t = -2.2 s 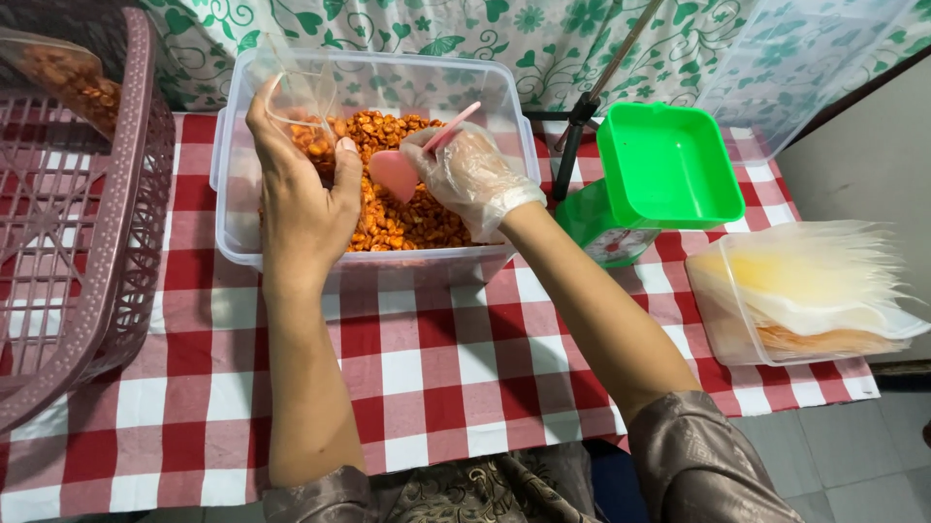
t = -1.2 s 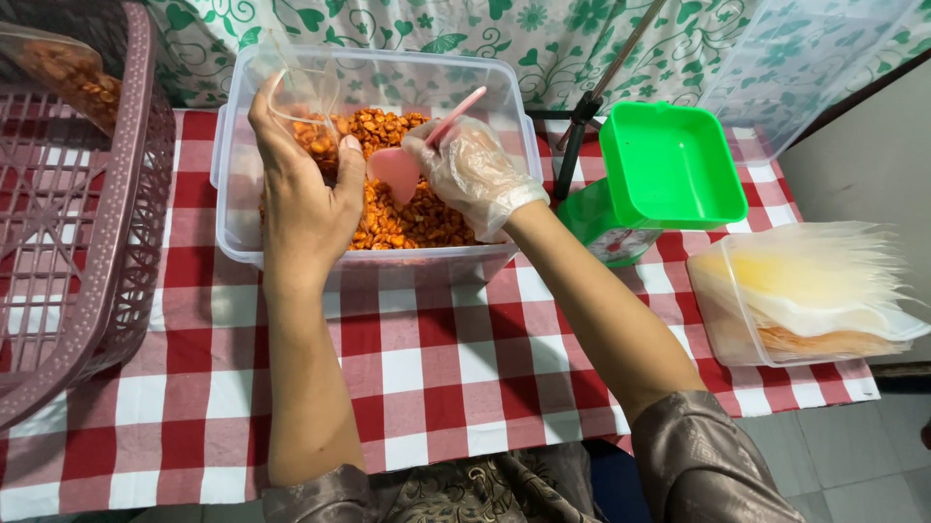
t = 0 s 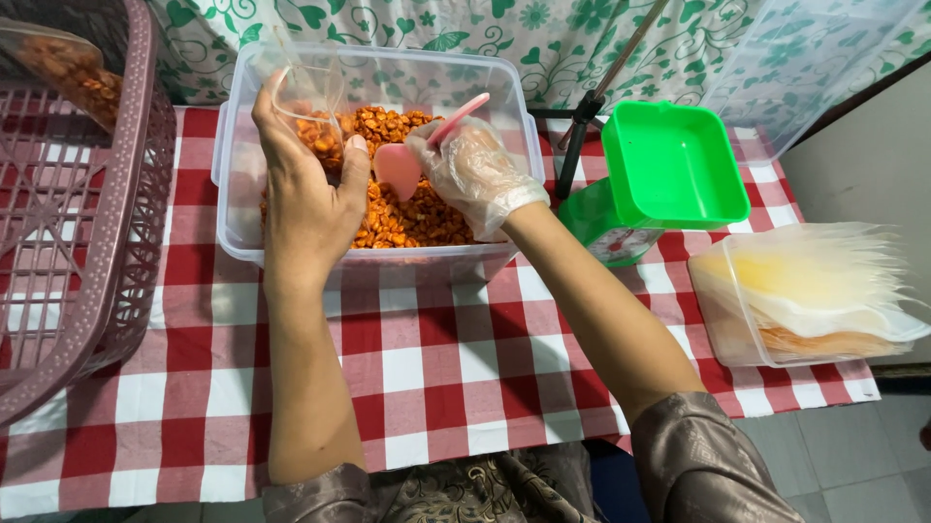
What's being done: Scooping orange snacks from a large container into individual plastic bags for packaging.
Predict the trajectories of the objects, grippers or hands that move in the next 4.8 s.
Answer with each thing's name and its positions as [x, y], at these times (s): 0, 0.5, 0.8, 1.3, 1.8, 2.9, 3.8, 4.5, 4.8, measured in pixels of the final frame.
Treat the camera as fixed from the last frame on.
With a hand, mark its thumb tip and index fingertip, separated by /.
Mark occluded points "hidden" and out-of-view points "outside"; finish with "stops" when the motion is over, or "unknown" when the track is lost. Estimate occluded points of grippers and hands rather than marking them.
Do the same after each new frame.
pink plastic scoop: [419, 151] [416, 154] [415, 154] [415, 154] [415, 154] [426, 157] [491, 14] [446, 83] [410, 161]
clear zip bag of orange snacks: [313, 123] [314, 124] [313, 124] [314, 124] [314, 124] [290, 136] [334, 135] [315, 133] [282, 132]
left hand: [350, 144]/[283, 76] [350, 146]/[283, 75] [350, 147]/[283, 77] [350, 146]/[284, 77] [352, 146]/[283, 78] [346, 137]/[230, 78] [392, 154]/[275, 80] [376, 135]/[251, 80] [343, 125]/[214, 79]
right hand: [420, 145]/[438, 168] [416, 150]/[431, 171] [416, 152]/[428, 171] [416, 153]/[434, 171] [415, 153]/[433, 170] [418, 140]/[428, 179] outside/[500, 71] [444, 61]/[437, 80] [402, 159]/[420, 178]

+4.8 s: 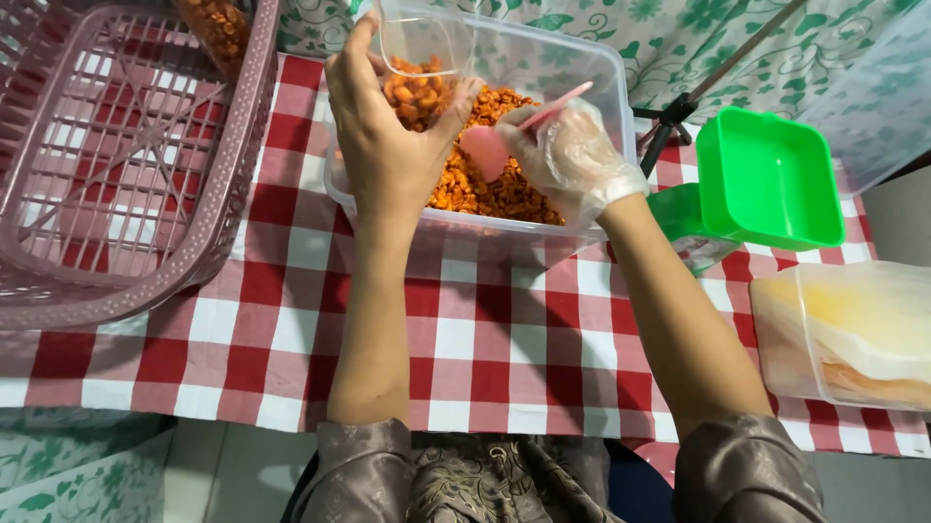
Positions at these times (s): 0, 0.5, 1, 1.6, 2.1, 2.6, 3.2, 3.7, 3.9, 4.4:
pink plastic scoop: [512, 134] [534, 128] [626, 49] [638, 38] [569, 177] [572, 204] [572, 229] [557, 205] [550, 195] [536, 173]
clear zip bag of orange snacks: [420, 83] [435, 89] [444, 91] [456, 88] [476, 87] [626, 52] [927, 67] [929, 99] [913, 112] [839, 138]
left hand: [478, 84]/[372, 21] [490, 96]/[391, 28] [495, 100]/[402, 28] [505, 107]/[415, 31] [533, 100]/[438, 26] [696, 66]/outside outside/[916, 11] outside/[926, 50] outside/[909, 75] [884, 152]/[889, 82]
right hand: [507, 131]/[518, 152] [529, 118]/[527, 150] [633, 41]/[618, 54] [634, 38]/[635, 18] [575, 156]/[581, 190] [604, 197]/[605, 223] [620, 227]/[629, 231] [627, 231]/[635, 229] [619, 236]/[627, 232] [632, 283]/[639, 274]

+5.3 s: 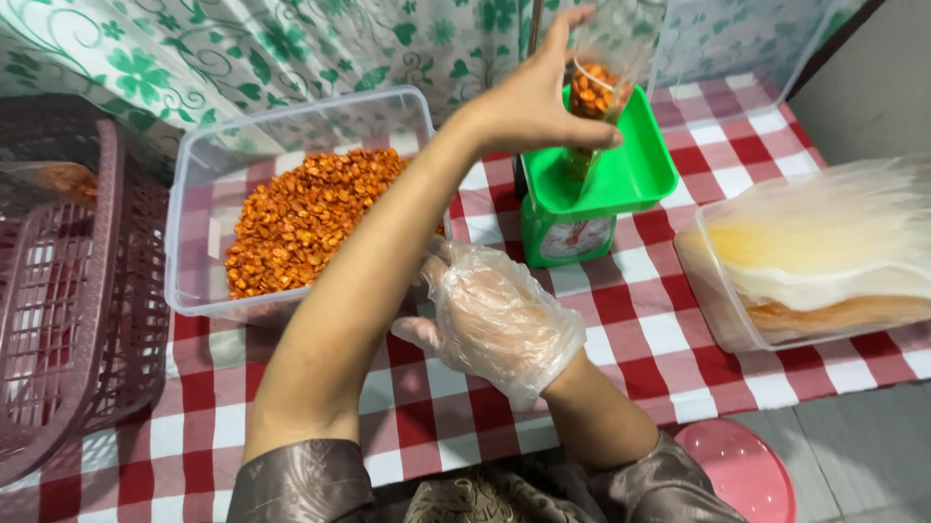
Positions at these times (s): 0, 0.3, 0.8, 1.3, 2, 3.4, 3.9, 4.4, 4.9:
clear zip bag of orange snacks: [595, 96] [592, 88] [293, 82] [280, 270] [318, 282] [317, 306] [298, 308] [316, 305] [321, 298]
left hand: [611, 139]/[594, 19] [616, 118]/[591, 68] [388, 113]/[273, 30] [343, 316]/[241, 236] [376, 327]/[328, 247] [316, 298]/[325, 270] [306, 294]/[311, 273] stops
right hand: [425, 310]/[429, 275] [415, 311]/[418, 266] [411, 289]/[440, 257] [344, 342]/[395, 225] [336, 308]/[345, 290] [358, 275]/[342, 270] [348, 291]/[344, 267] [359, 272]/[356, 264] [363, 272]/[380, 241]

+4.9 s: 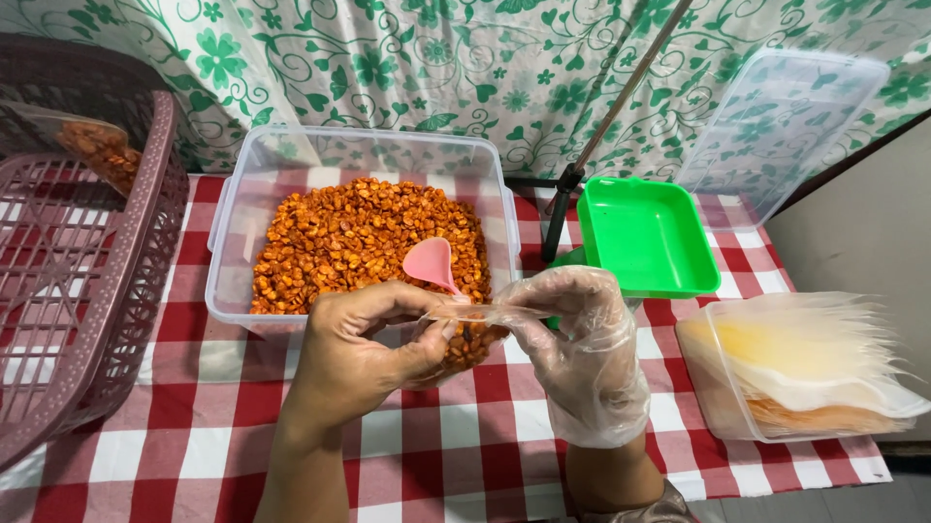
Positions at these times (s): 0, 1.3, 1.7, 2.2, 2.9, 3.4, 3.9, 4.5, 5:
left hand: [452, 333]/[455, 314] [433, 333]/[428, 312] [435, 341]/[434, 314] [434, 336]/[432, 316] stops
right hand: [504, 317]/[537, 292] [490, 313]/[506, 301] [492, 311]/[506, 301] [493, 310]/[505, 302] [489, 308]/[504, 302] [484, 310]/[502, 302] [484, 311]/[500, 301] [486, 310]/[499, 303] [494, 305]/[494, 300]

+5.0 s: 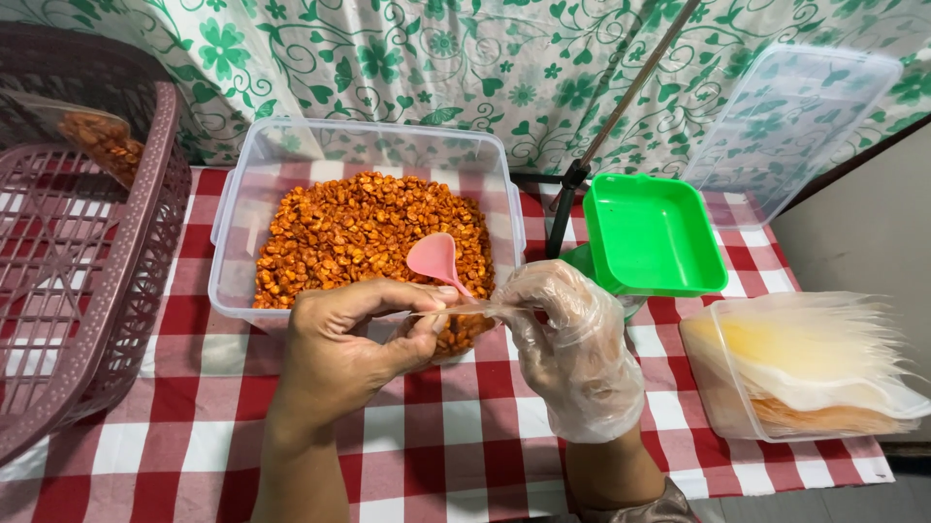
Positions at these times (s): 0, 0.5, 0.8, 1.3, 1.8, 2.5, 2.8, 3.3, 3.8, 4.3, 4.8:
left hand: [444, 330]/[440, 313] [449, 335]/[443, 314] [451, 330]/[449, 317] [448, 345]/[445, 328] [449, 339]/[448, 325] [453, 339]/[452, 325] [450, 337]/[451, 321] [456, 334]/[453, 328] [454, 337]/[454, 320] [442, 337]/[444, 317] [441, 334]/[443, 322]

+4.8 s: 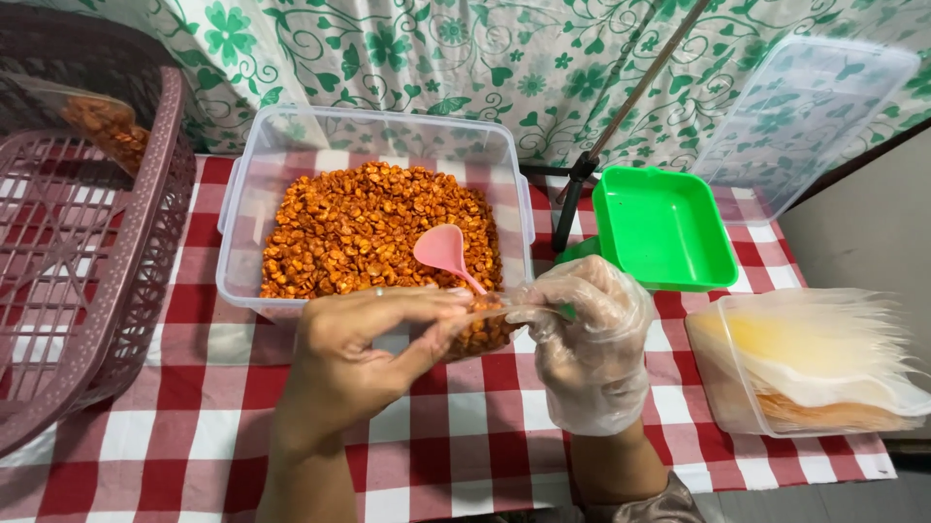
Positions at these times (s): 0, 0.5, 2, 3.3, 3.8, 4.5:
clear zip bag of orange snacks: [482, 325] [450, 327] outside [95, 181] stops
left hand: [457, 326]/[460, 315] [457, 317]/[461, 294] [49, 192]/outside [65, 218]/outside [449, 286]/[409, 202] [558, 302]/[541, 236]
right hand: [527, 309]/[520, 299] [488, 291]/[483, 293] outside [511, 370]/[517, 326] [641, 300]/[639, 283] [672, 259]/[704, 290]

